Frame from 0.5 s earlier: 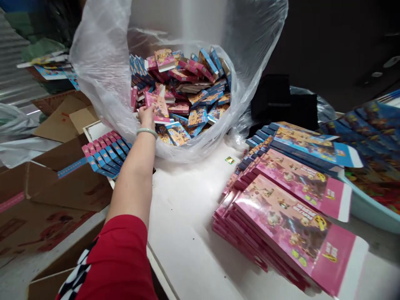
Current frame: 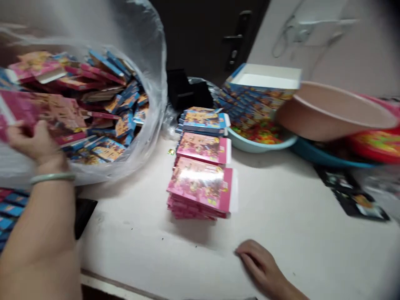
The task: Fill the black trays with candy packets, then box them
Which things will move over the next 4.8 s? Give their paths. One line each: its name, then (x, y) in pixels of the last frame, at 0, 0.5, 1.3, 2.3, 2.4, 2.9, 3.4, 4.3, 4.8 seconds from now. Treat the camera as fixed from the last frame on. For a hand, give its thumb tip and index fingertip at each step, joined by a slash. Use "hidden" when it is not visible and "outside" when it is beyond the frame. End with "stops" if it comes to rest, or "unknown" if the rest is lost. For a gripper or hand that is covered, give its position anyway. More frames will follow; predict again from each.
pink candy box: hidden (299, 285) (261, 232) (283, 279) outside (249, 266) stops
pink candy box: hidden (278, 282) (252, 220) stops
black tray with yellow and silver packets: (361, 204) (361, 204) (355, 199) (330, 254) (327, 251) (323, 256) (326, 261) (325, 262) (319, 257)
right hand: (245, 258)/(238, 259) (273, 221)/(264, 214) (375, 194)/(356, 185) (339, 285)/(329, 249) (337, 287)/(327, 249) (333, 284)/(324, 247) (337, 287)/(327, 273) (334, 282)/(322, 260) (332, 286)/(318, 259)

